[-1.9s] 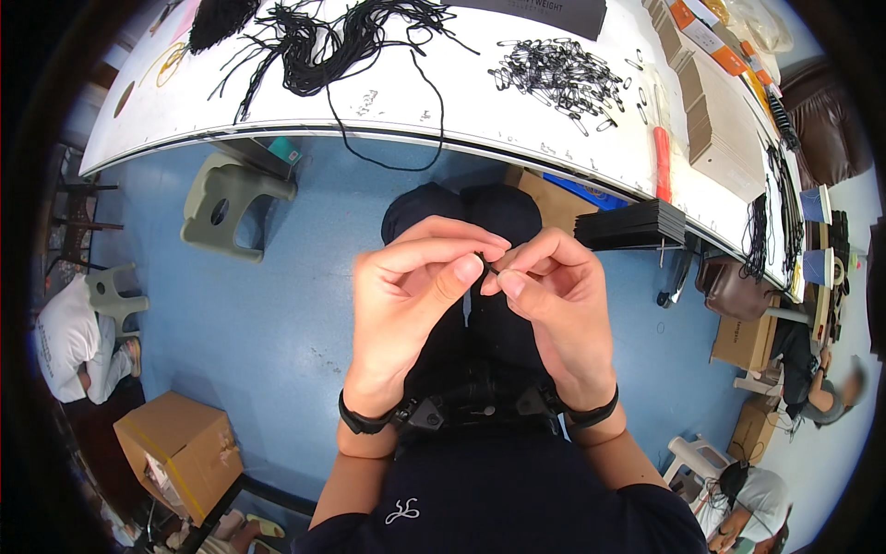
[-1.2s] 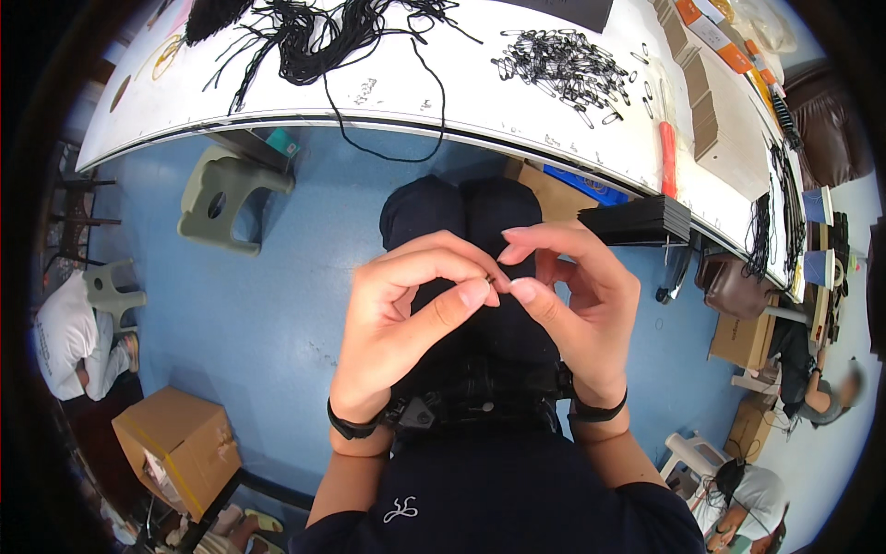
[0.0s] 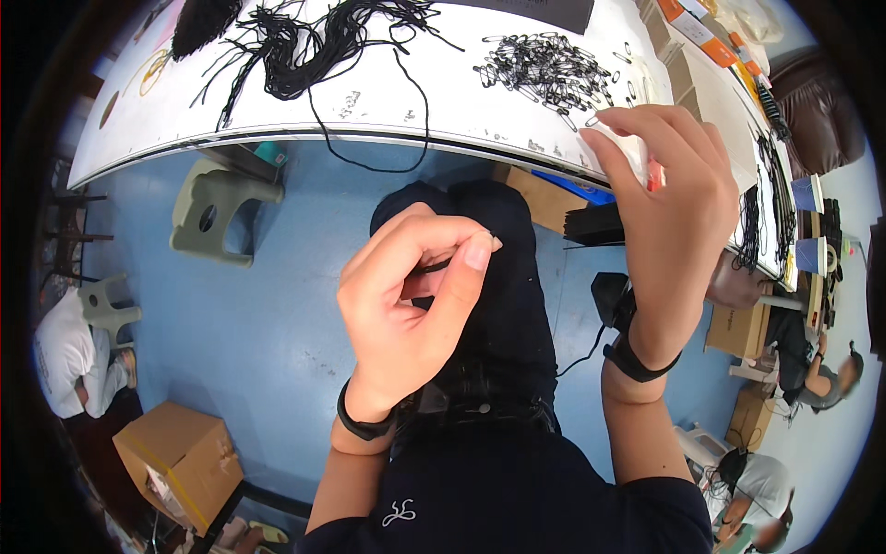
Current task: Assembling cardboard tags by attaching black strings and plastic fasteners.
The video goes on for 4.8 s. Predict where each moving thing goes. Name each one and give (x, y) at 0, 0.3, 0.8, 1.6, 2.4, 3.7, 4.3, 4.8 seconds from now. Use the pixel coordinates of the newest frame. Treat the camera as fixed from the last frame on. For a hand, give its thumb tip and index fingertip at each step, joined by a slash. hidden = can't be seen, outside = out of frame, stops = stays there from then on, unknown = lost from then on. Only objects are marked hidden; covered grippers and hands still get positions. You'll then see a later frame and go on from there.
black string: (435, 266) (434, 256) (438, 254) (460, 262) (512, 251) (505, 278) (487, 257) (504, 255)
black safety pin: (569, 123) (555, 153) (530, 206) (514, 233) (566, 234) (513, 287) hidden hidden
left hand: (477, 242)/(477, 242) (475, 233)/(478, 228) (487, 230)/(492, 223) (506, 242)/(500, 234) (480, 269)/(475, 276) (497, 286)/(499, 278) (495, 272)/(501, 260) (492, 261)/(490, 250)
right hand: (612, 144)/(623, 138) (591, 126)/(595, 125) (554, 231)/(565, 219) (528, 258)/(547, 242) (565, 245)/(576, 233) (514, 288)/(519, 272) (512, 282)/(510, 252) (517, 274)/(519, 257)

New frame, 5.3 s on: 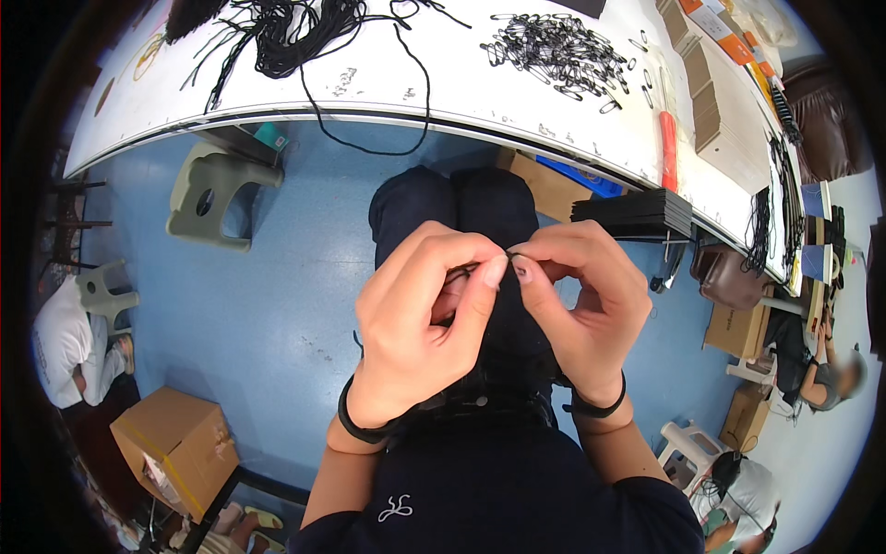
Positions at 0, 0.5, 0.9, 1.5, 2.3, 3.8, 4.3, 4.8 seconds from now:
black string: (507, 256) (506, 266) (507, 271) (505, 271) (512, 281) (515, 269) stops
black safety pin: (521, 271) (502, 276) (502, 281) (504, 281) (521, 278) hidden (505, 300) (510, 279)
left hand: (483, 262)/(485, 253) (488, 268)/(498, 259) (484, 267)/(496, 262) (480, 266)/(498, 264) (495, 281)/(497, 269) (500, 265)/(492, 271) (501, 269)/(495, 276) (504, 258)/(495, 280)
right hand: (515, 267)/(521, 253) (516, 272)/(524, 257) (513, 277)/(527, 258) (512, 287)/(521, 263) (516, 285)/(524, 269) (512, 281)/(525, 250) (522, 278)/(530, 264) (536, 273)/(542, 259)

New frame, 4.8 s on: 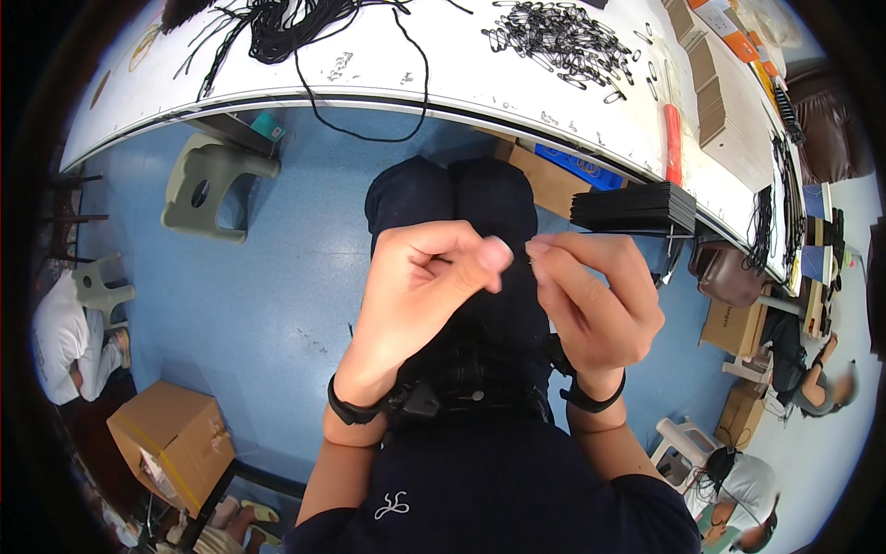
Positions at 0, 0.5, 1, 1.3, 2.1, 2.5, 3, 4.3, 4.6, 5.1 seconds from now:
black string: (516, 255) (516, 251) (479, 260) (475, 263) (479, 273) (513, 262) (502, 308) (762, 210) stops
black safety pin: (512, 270) (517, 250) (522, 231) (530, 246) (532, 250) hidden hidden hidden hidden hidden
left hand: (506, 249)/(496, 271) (497, 247)/(507, 266) (507, 257)/(510, 251) (509, 265)/(506, 247) (507, 267)/(508, 267) (486, 259)/(493, 257) (504, 304)/(510, 305) (516, 317)/(530, 296) (520, 317)/(538, 302) (602, 317)/(614, 250)
right hand: (538, 265)/(546, 250) (535, 268)/(538, 248) (530, 267)/(539, 249) (530, 267)/(546, 253) (534, 263)/(554, 260) (526, 267)/(549, 250) (523, 323)/(544, 289) unknown

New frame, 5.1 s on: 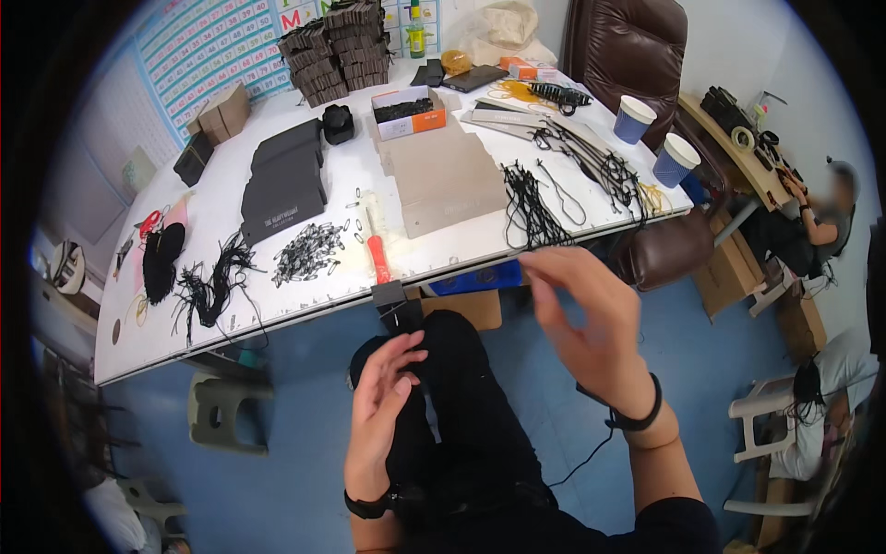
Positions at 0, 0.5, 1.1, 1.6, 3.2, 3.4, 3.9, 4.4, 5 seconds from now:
beige cardboard tag: (457, 219) (457, 219) (446, 229) (429, 346) (391, 315) (391, 315) (391, 315) (391, 315) (406, 319)
black string loop with pin: hidden hidden hidden hidden (533, 186) (548, 173) (397, 335) (404, 336) (437, 351)
left hand: (410, 384)/(405, 340) (398, 363)/(388, 318) (396, 364)/(388, 321) (399, 360)/(399, 336) (369, 337)/(379, 347) (367, 338)/(379, 350) (374, 342)/(387, 350) (382, 341)/(385, 342) (390, 330)/(377, 316)
right hand: (540, 290)/(530, 259) (458, 231)/(448, 210) (454, 239)/(449, 217) (430, 353)/(448, 337) (532, 208)/(536, 200) (572, 160)/(558, 163) (405, 342)/(406, 333) (418, 342)/(421, 334) (441, 357)/(440, 355)

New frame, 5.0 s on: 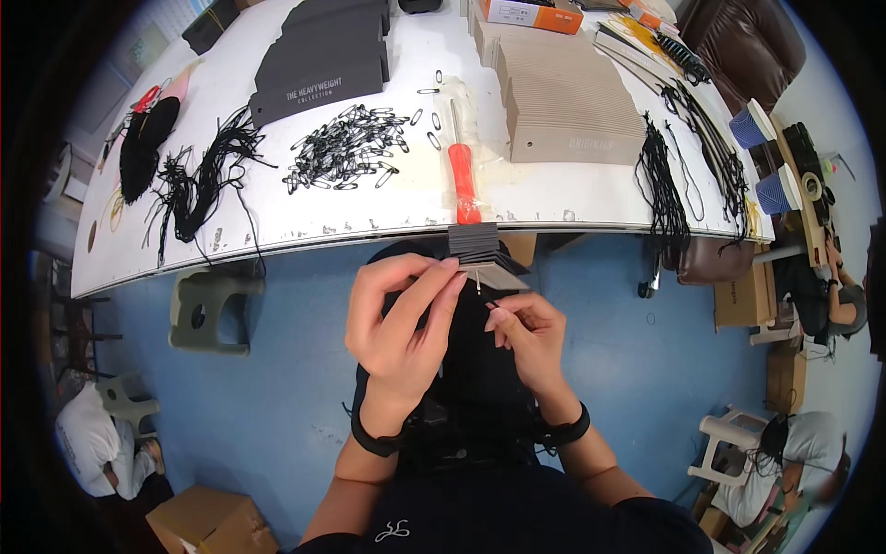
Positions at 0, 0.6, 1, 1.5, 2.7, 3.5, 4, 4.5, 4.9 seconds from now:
beige cardboard tag: (487, 274) (482, 274) (481, 318) (479, 358) (477, 365) (710, 162) stops
black string loop with pin: (490, 303) (486, 304) (485, 310) (480, 303) (539, 360) (737, 221) (728, 235) stops
black cardboard tag: (485, 262) (486, 266) (447, 288) hidden (479, 356) hidden hidden hidden hidden
beige cardboard tag: (576, 144) (576, 144) (576, 144) (576, 144) (576, 144) (576, 144) (567, 160) (594, 176) (497, 307)
beige cardboard tag: hidden hidden hidden hidden hidden hidden (559, 176) (565, 198) (565, 198)
left hand: (453, 276)/(446, 260) (467, 288)/(460, 275) (467, 335)/(486, 318) (474, 358)/(475, 350) (500, 380)/(489, 336) (433, 334)/(427, 318) (419, 319)/(422, 312) (428, 316)/(431, 308) (468, 305)/(467, 295)
right hand: (493, 312)/(492, 308) (489, 314)/(487, 310) (484, 340)/(483, 336) (484, 304)/(487, 288) (585, 318)/(579, 325) (743, 212)/(755, 217) (586, 200)/(587, 154) (592, 227)/(631, 183) (487, 325)/(528, 297)

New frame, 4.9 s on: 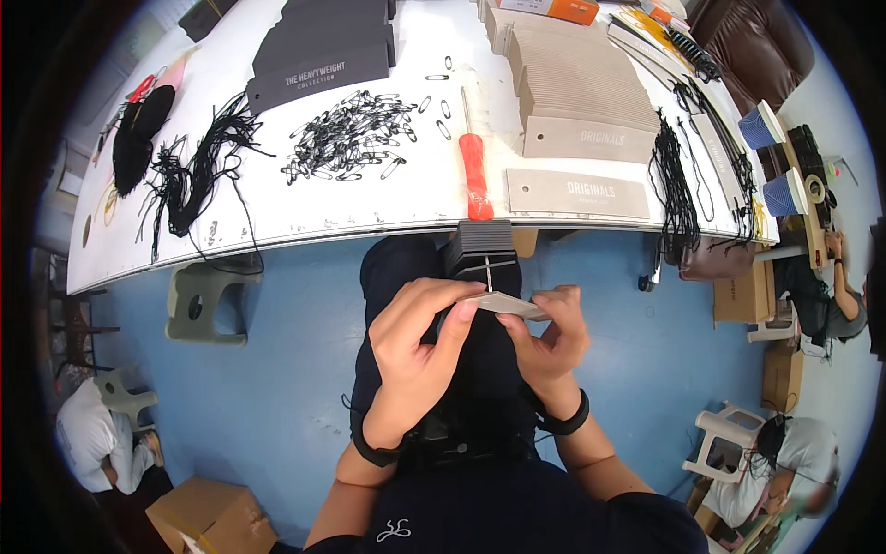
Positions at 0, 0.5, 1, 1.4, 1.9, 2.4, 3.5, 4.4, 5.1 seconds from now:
beige cardboard tag: (504, 305) (495, 307) (498, 285) (494, 266) (481, 266) stops
black string loop with pin: hidden hidden hidden (764, 217) (592, 339) (486, 291) (509, 312) (483, 295) (487, 300)
left hand: (474, 302)/(472, 291) (472, 289)/(457, 293) (471, 280)/(456, 284) (466, 265)/(444, 266) (448, 271)/(431, 274) (476, 296)/(474, 287) (446, 281)/(439, 272) (489, 300)/(487, 294) (491, 308)/(492, 301)
right hand: (491, 321)/(534, 293) (642, 256)/(670, 247) (661, 251)/(680, 251) (797, 206)/(780, 192) (619, 332)/(604, 323) (498, 305)/(501, 291) (510, 321)/(498, 300) (477, 332)/(500, 312) (481, 318)/(496, 305)

